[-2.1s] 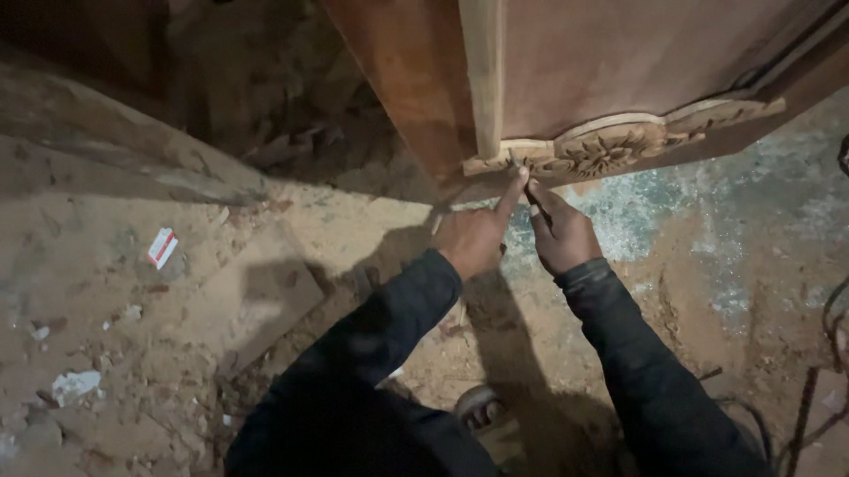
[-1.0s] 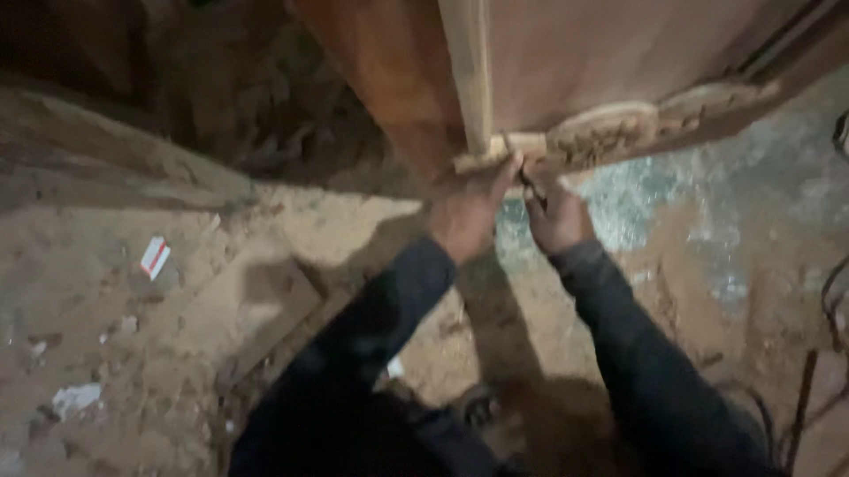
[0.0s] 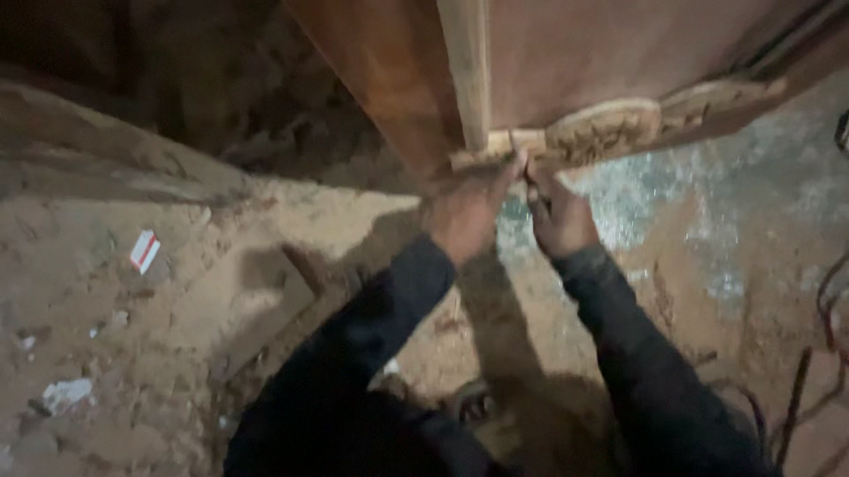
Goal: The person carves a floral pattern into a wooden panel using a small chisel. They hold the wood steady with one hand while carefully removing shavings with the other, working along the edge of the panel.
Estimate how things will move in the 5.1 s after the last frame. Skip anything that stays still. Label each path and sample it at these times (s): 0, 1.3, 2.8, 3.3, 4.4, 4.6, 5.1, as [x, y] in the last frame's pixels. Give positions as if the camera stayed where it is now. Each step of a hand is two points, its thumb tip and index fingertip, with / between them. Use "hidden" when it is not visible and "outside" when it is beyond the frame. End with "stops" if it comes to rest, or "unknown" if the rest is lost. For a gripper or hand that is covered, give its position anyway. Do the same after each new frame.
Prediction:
small metal chisel: [527, 175] [522, 187] [523, 172] [527, 185] [530, 188] [528, 194] [533, 185]
left hand: [487, 213]/[526, 157] [485, 233]/[513, 160] [491, 224]/[520, 154] [487, 233]/[516, 160] [489, 223]/[525, 152] [495, 233]/[532, 150] [494, 217]/[532, 150]

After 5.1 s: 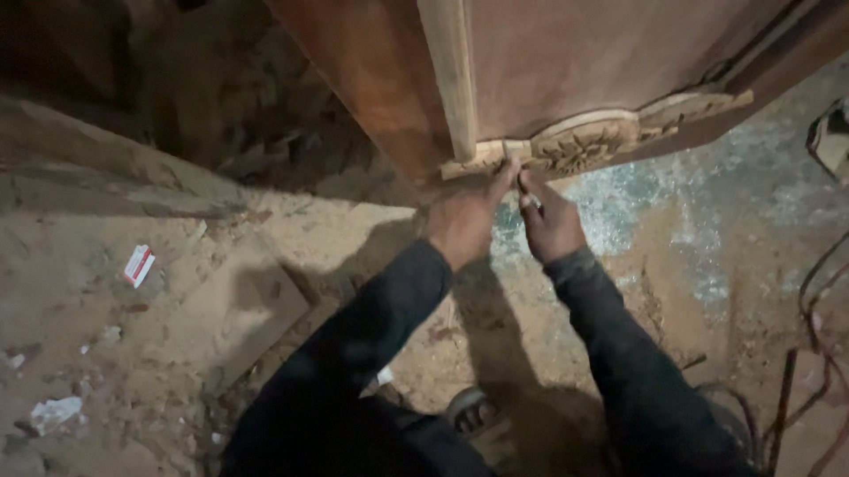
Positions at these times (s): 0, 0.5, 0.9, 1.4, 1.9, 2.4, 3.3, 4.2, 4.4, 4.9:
small metal chisel: [520, 184] [516, 180] [513, 186] [511, 173] [505, 185] [498, 178] [497, 183] [492, 170] [496, 184] [494, 179]
left hand: [483, 216]/[518, 150] [479, 218]/[514, 147] [476, 229]/[501, 153] [477, 225]/[503, 157] [474, 236]/[493, 158] [466, 231]/[491, 158] [459, 228]/[486, 158] [470, 226]/[491, 143] [463, 247]/[482, 164] [469, 238]/[486, 155]
right hand: [520, 200]/[524, 179] [522, 195]/[522, 169] [516, 188]/[516, 164] [516, 199]/[515, 177] [510, 192]/[508, 166] [508, 201]/[506, 175] [501, 204]/[500, 175] [499, 199]/[501, 182] [499, 198]/[497, 169] [504, 201]/[500, 175]

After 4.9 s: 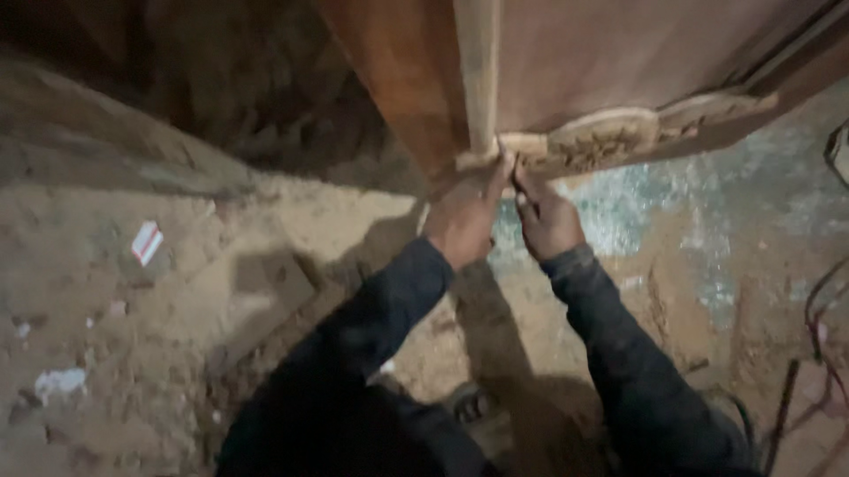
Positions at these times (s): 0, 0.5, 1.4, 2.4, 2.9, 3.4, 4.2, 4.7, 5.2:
small metal chisel: [513, 179] [518, 164] [500, 190] [506, 187] [509, 183] [511, 192] [513, 190] stops
left hand: [484, 236]/[507, 153] [491, 227]/[509, 144] [461, 232]/[497, 153] [480, 246]/[498, 163] [475, 232]/[502, 166] [484, 244]/[504, 162] [484, 232]/[508, 158] [482, 247]/[504, 168] [485, 244]/[513, 163]
right hand: [522, 201]/[519, 175] [522, 182]/[522, 157] [497, 200]/[496, 168] [507, 199]/[514, 166] [511, 213]/[512, 181] [513, 198]/[513, 167] [520, 205]/[517, 174] [522, 205]/[521, 173] [527, 202]/[523, 164]

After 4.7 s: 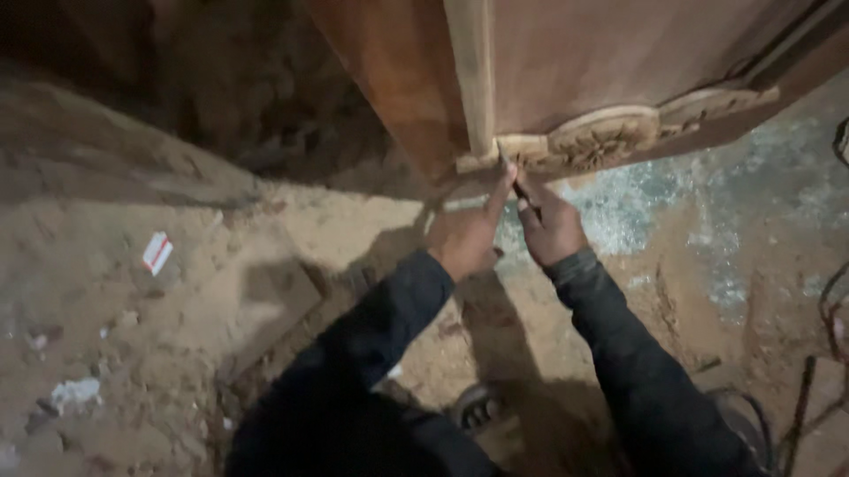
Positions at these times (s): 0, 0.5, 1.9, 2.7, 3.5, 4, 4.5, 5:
small metal chisel: [516, 186] [521, 185] [528, 178] [531, 170] [516, 181] [513, 182] [511, 180] [517, 188]
left hand: [485, 245]/[505, 166] [487, 242]/[514, 160] [489, 236]/[519, 159] [504, 227]/[535, 149] [483, 244]/[505, 156] [474, 240]/[503, 161] [487, 253]/[503, 154] [473, 232]/[501, 168]

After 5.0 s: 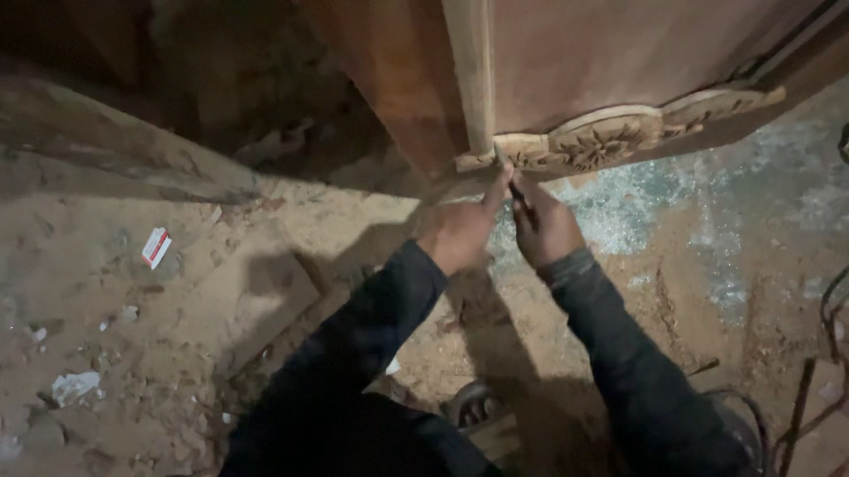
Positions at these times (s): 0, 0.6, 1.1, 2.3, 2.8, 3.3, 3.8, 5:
small metal chisel: [513, 188] [517, 187] [515, 174] [525, 179] [518, 169] [507, 177] [499, 183] [514, 183]
left hand: [470, 233]/[498, 169] [489, 252]/[506, 165] [490, 230]/[519, 150] [493, 245]/[510, 164] [499, 231]/[518, 145] [484, 245]/[504, 154] [475, 256]/[487, 160] [490, 246]/[509, 154]

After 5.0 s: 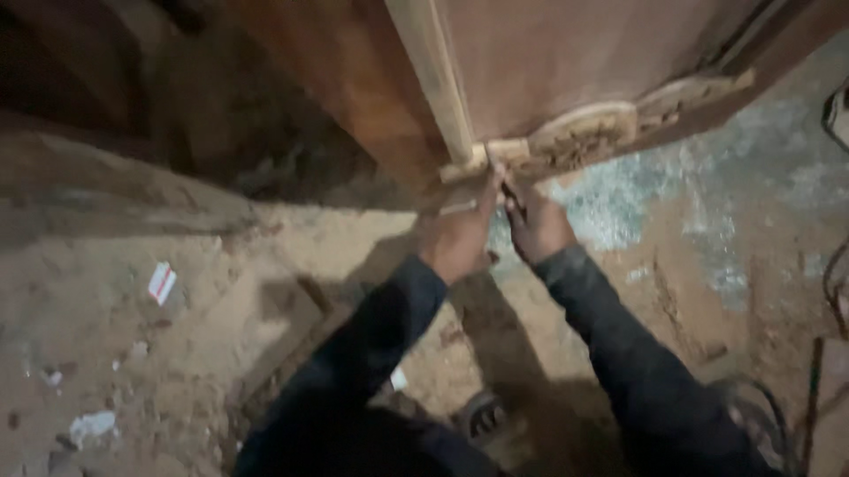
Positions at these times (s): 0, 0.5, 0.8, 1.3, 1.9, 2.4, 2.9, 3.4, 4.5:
small metal chisel: [504, 187] [511, 187] [510, 186] [506, 176] [510, 181] [511, 189] [512, 189] [511, 180] [521, 183]
left hand: [486, 251]/[495, 159] [477, 235]/[500, 160] [496, 251]/[501, 157] [483, 246]/[498, 162] [483, 230]/[509, 149] [491, 254]/[505, 165] [487, 249]/[508, 164] [479, 239]/[508, 162] [490, 232]/[524, 155]

